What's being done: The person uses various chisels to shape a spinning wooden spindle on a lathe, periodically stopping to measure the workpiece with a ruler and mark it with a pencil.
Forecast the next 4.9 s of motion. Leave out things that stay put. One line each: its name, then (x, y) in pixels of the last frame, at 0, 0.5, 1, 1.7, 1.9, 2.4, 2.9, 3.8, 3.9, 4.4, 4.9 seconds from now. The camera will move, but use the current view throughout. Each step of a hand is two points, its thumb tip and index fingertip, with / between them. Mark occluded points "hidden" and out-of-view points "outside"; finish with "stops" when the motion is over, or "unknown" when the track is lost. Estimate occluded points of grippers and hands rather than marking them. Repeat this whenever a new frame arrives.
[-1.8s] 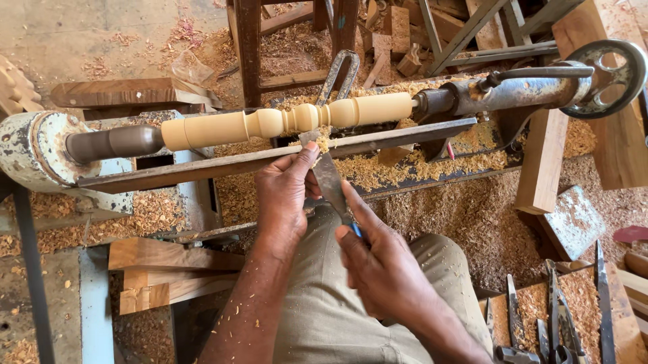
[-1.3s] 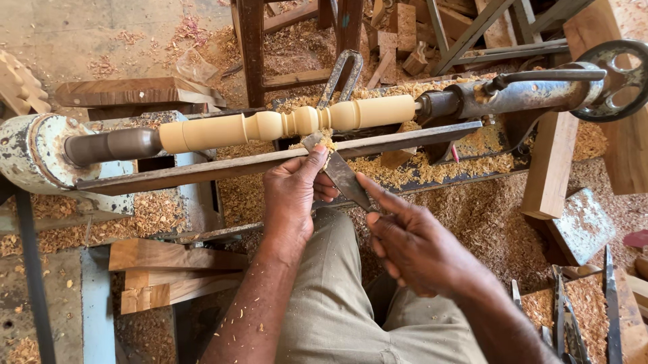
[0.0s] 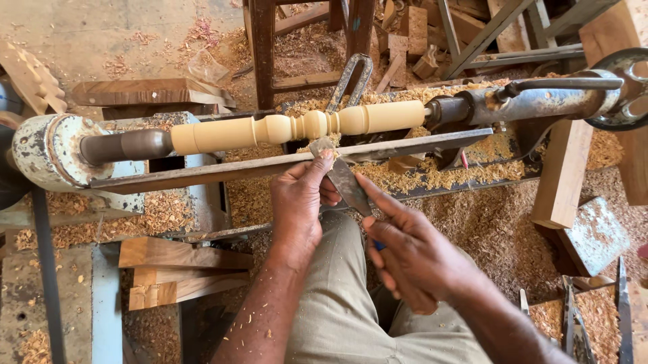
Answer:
flat chisel with wooden handle and blue collar: (368, 219) (324, 240) (284, 227) (249, 210) (245, 209) (256, 222) (287, 235) (369, 225) (371, 223) (330, 238) (278, 229)
left hand: (327, 156)/(331, 173) (308, 159)/(311, 173) (310, 164)/(313, 198) (295, 160)/(284, 196) (292, 162)/(280, 196) (300, 164)/(293, 201) (311, 171)/(315, 205) (349, 169)/(365, 194) (349, 170)/(366, 192) (323, 175)/(339, 202) (306, 172)/(307, 204)
right hand: (367, 225)/(363, 179) (319, 237)/(331, 193) (285, 216)/(263, 234) (252, 193)/(246, 191) (249, 194)/(239, 187) (254, 198)/(240, 204) (285, 214)/(265, 241) (361, 210)/(368, 244) (363, 210)/(370, 242) (325, 224)/(320, 255) (279, 213)/(254, 238)

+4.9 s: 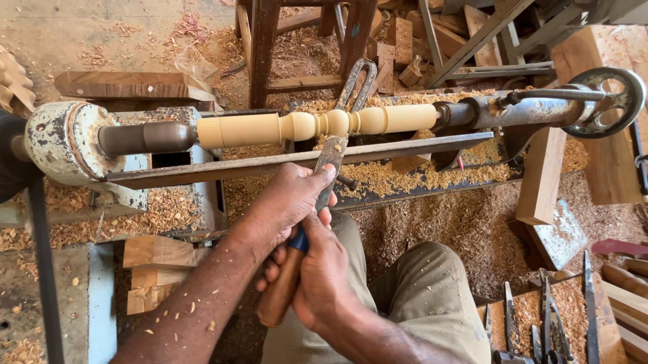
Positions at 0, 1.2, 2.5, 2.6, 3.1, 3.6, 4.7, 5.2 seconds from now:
flat chisel with wooden handle and blue collar: (307, 224) (310, 227) (423, 193) (424, 191) (419, 194) (384, 221) (384, 213) (381, 213)
left hand: (331, 168)/(330, 200) (336, 168)/(332, 202) (373, 159)/(378, 179) (374, 158)/(378, 179) (372, 158)/(376, 179) (352, 168)/(356, 186) (335, 160)/(355, 166) (329, 157)/(354, 163)
right hand: (310, 208)/(287, 233) (315, 207)/(295, 234) (428, 196)/(404, 163) (430, 193)/(405, 163) (424, 199)/(404, 168) (384, 236)/(380, 190) (384, 221)/(373, 182) (379, 219)/(371, 182)

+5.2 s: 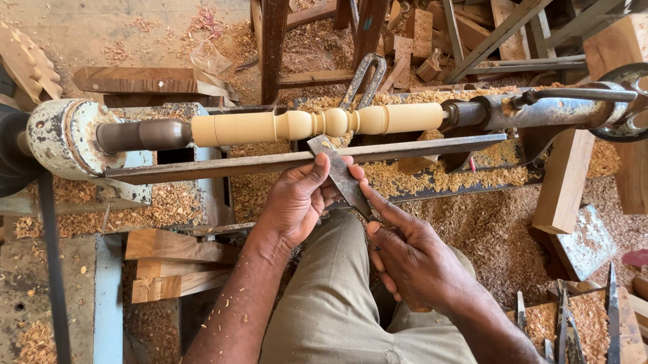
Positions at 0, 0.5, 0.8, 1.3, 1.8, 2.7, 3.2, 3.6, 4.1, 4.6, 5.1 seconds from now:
flat chisel with wooden handle and blue collar: (372, 217) (367, 217) (370, 215) (372, 218) (371, 219) (306, 238) (298, 230) (296, 226) (294, 226) stops
left hand: (319, 156)/(347, 162) (321, 154)/(348, 162) (322, 155)/(348, 163) (324, 155)/(350, 161) (324, 157)/(348, 165) (321, 158)/(342, 167) (320, 151)/(338, 167) stops
right hand: (365, 224)/(363, 183) (366, 224)/(363, 182) (370, 224)/(364, 183) (375, 222)/(367, 184) (373, 222)/(364, 184) (305, 246)/(336, 201) (293, 234)/(323, 196) (291, 230)/(323, 190) (290, 229)/(322, 189) (287, 233)/(321, 194) (282, 233)/(320, 194)

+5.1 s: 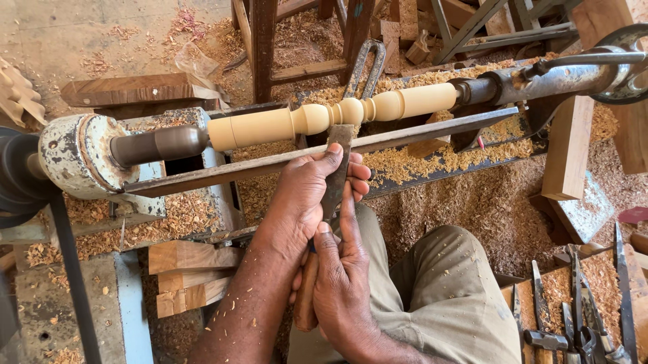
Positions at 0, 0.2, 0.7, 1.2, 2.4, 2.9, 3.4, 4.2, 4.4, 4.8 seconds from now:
flat chisel with wooden handle and blue collar: (322, 223) (322, 223) (323, 222) (323, 221) (325, 222) (326, 222) (397, 197) (401, 192) (386, 217) (392, 213)
left hand: (337, 145)/(356, 159) (336, 145)/(356, 159) (334, 144)/(357, 157) (333, 143)/(357, 156) (334, 145)/(358, 157) (336, 144)/(359, 156) (345, 153)/(357, 169) (345, 152)/(355, 170) (341, 161)/(349, 179) (343, 154)/(370, 155)
right hand: (320, 230)/(348, 188) (321, 229)/(348, 186) (321, 228)/(347, 184) (319, 228)/(349, 184) (319, 228)/(350, 187) (320, 231)/(351, 184) (396, 212)/(387, 171) (404, 211)/(393, 169) (390, 238)/(385, 188) (391, 228)/(383, 186)

